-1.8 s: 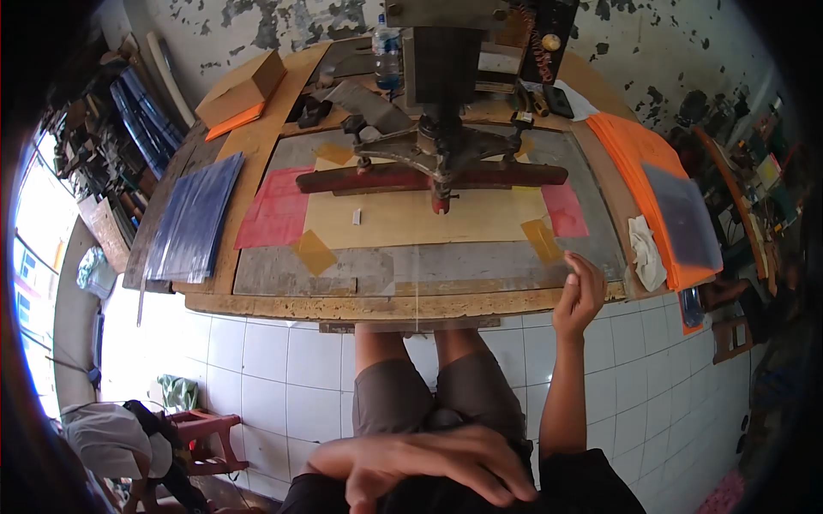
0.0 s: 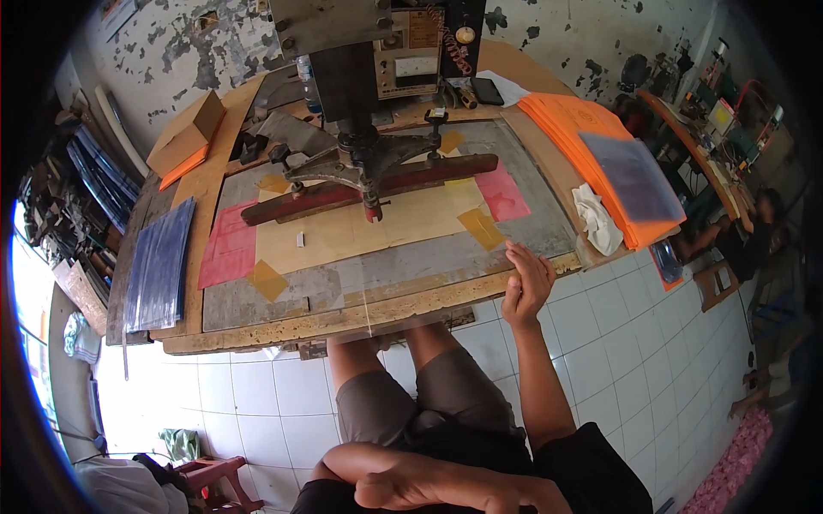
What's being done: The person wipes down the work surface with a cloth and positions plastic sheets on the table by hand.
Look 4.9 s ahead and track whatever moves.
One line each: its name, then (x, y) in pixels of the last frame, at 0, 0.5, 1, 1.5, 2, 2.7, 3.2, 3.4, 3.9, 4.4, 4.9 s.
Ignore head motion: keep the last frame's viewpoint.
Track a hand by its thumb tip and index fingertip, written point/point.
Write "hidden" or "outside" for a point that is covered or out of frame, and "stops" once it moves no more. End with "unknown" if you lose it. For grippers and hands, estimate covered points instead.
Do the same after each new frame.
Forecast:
clear plastic sheet: (435, 280) (433, 282) (430, 287) (393, 292) (376, 292) (396, 284) (402, 272) (403, 266) (399, 262) (405, 258) (406, 259)
left hand: (344, 473)/outside (341, 481)/outside (340, 354)/(320, 344) (313, 341)/(279, 327) (310, 346)/(280, 329) (326, 283)/(318, 254) (345, 266)/(341, 244) (344, 261)/(338, 248) (316, 248)/(303, 236) (322, 255)/(306, 224) (323, 254)/(290, 222)
right hand: (515, 273)/(509, 253) (515, 273)/(509, 253) (487, 301)/(499, 269) (438, 313)/(426, 302) (433, 299)/(417, 290) (480, 346)/(476, 326) (461, 235)/(448, 212) (460, 232)/(455, 217) (475, 201)/(475, 180) (474, 203)/(471, 183) (479, 198)/(484, 170)

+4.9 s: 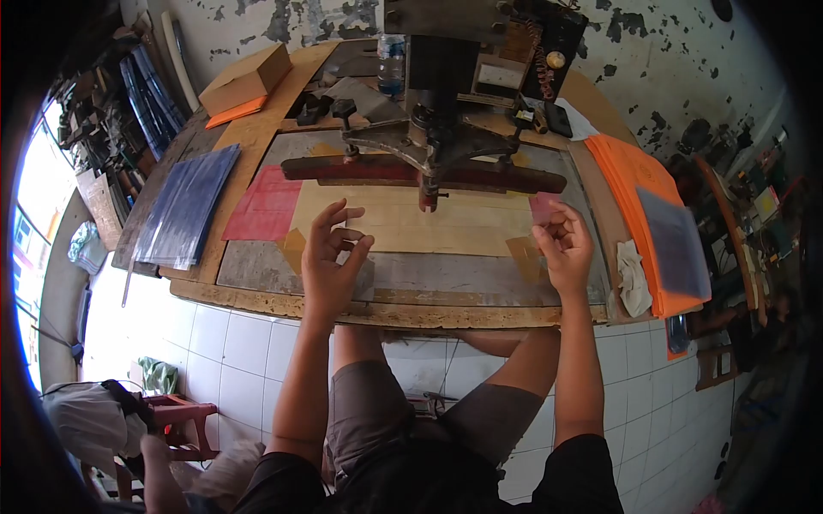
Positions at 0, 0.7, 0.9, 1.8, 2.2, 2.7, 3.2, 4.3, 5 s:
clear plastic sheet: (450, 270) (447, 272) (447, 271) (445, 270) (444, 295) (449, 304) (467, 333) (452, 393) (450, 395)
left hand: (366, 242)/(340, 200) (367, 244)/(333, 200) (368, 243)/(334, 201) (373, 247)/(361, 209) (361, 294)/(322, 249) (385, 330)/(358, 299) (430, 361)/(429, 330) (435, 362)/(435, 308) (434, 362)/(435, 310)
right hand: (536, 229)/(548, 202) (536, 227)/(544, 207) (535, 228)/(543, 208) (530, 231)/(531, 224) (545, 288)/(557, 275) (522, 346)/(540, 334) (436, 383)/(434, 354) (484, 339)/(474, 318) (483, 344)/(472, 322)

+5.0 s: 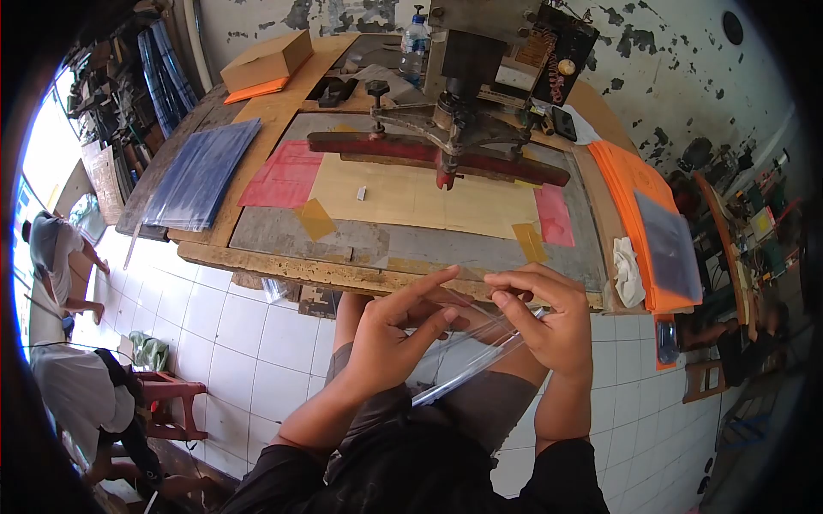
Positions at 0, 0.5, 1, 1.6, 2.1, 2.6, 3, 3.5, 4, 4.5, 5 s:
clear plastic sheet: (465, 347) (465, 346) (465, 343) (467, 337) (456, 304) (454, 279) (448, 252) (432, 250) (424, 242) stops
left hand: (451, 316)/(455, 265) (449, 316)/(453, 266) (450, 308)/(455, 264) (451, 309)/(461, 286) (445, 310)/(435, 304) (393, 258)/(384, 255) (380, 229)/(370, 200) (377, 231)/(364, 202) stops
right hand: (498, 297)/(490, 275) (499, 295)/(489, 275) (499, 298)/(489, 279) (500, 294)/(493, 276) (422, 353)/(471, 292) (525, 279)/(531, 260) (513, 235)/(527, 214) (512, 241)/(541, 212) (509, 244)/(515, 227) stops

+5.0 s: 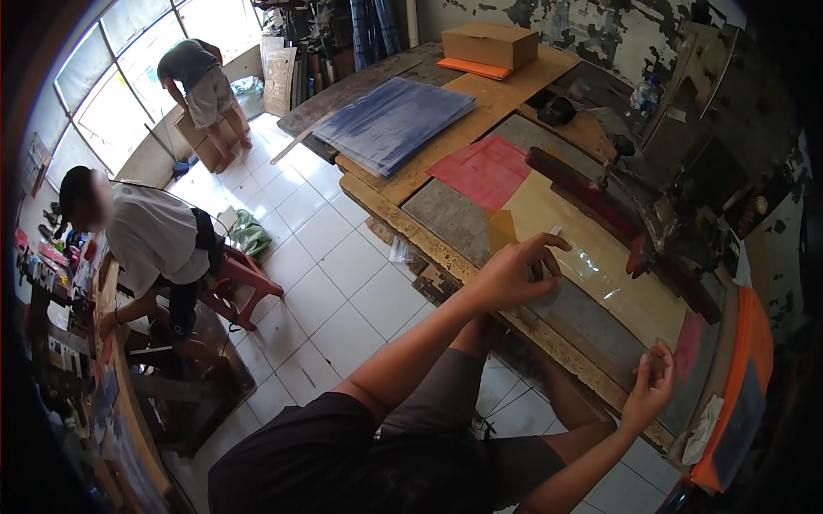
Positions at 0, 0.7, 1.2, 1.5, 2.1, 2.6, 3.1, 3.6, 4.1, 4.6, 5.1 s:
clear plastic sheet: (589, 315) (588, 325) (593, 335) (593, 337) (634, 380) hidden (736, 421) (738, 423) (741, 428) hidden hidden
left hand: (553, 282)/(564, 246) (557, 281)/(562, 247) (559, 276)/(560, 239) (559, 276)/(559, 242) (551, 279)/(551, 280) (553, 276)/(553, 276) (552, 272)/(551, 273) (552, 272)/(552, 274) (512, 240)/(515, 233) (420, 141)/(414, 128) (434, 137)/(420, 129)
right hand: (646, 357)/(659, 343) (646, 358)/(660, 345) (650, 361)/(667, 345) (651, 362)/(668, 347) (678, 419)/(702, 403) unknown

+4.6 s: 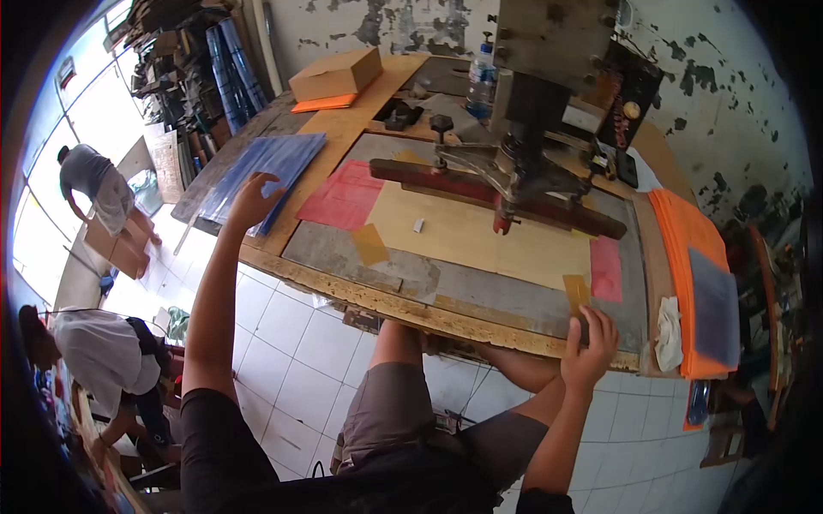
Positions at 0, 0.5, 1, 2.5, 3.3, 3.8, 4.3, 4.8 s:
clear plastic sheet: (261, 180) (261, 180) (262, 178) (259, 181) (247, 190) (89, 257) (401, 269) (506, 310)
left hand: (282, 192)/(275, 182) (294, 184)/(282, 181) (315, 153)/(299, 155) (287, 149)/(287, 158) (222, 159)/(220, 156) (50, 268)/(52, 239) (448, 380)/(459, 345) (474, 374)/(481, 337)
right hand: (577, 320)/(584, 309) (583, 323)/(585, 313) (584, 322)/(585, 313) (335, 274)/(333, 236) (288, 189)/(301, 168) (284, 192)/(291, 161) (463, 354)/(470, 319) (650, 333)/(669, 316)

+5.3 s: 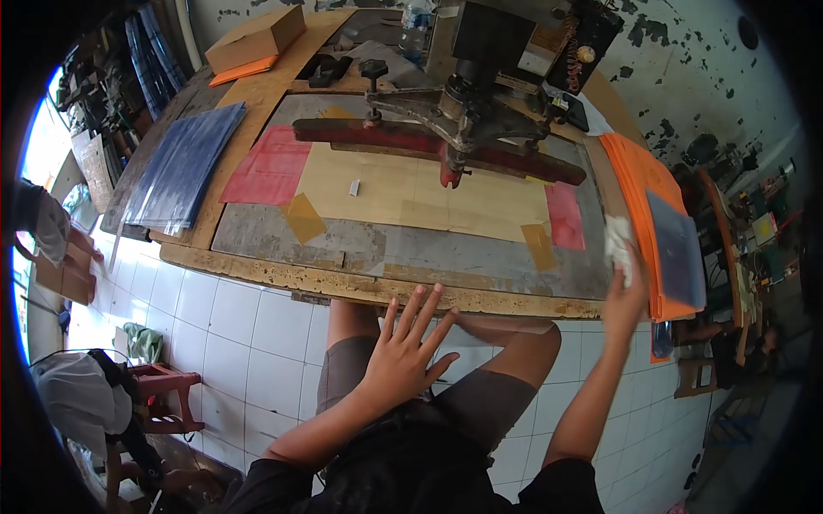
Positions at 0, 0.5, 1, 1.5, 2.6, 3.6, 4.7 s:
white cloth: (620, 249) (437, 237) (436, 192) (544, 216) (499, 207) (548, 228) (471, 271)
right hand: (619, 266)/(626, 239) (469, 263)/(448, 238) (448, 222)/(430, 202) (552, 244)/(546, 215) (511, 235)/(506, 207) (552, 254)/(544, 223) (483, 304)/(468, 275)

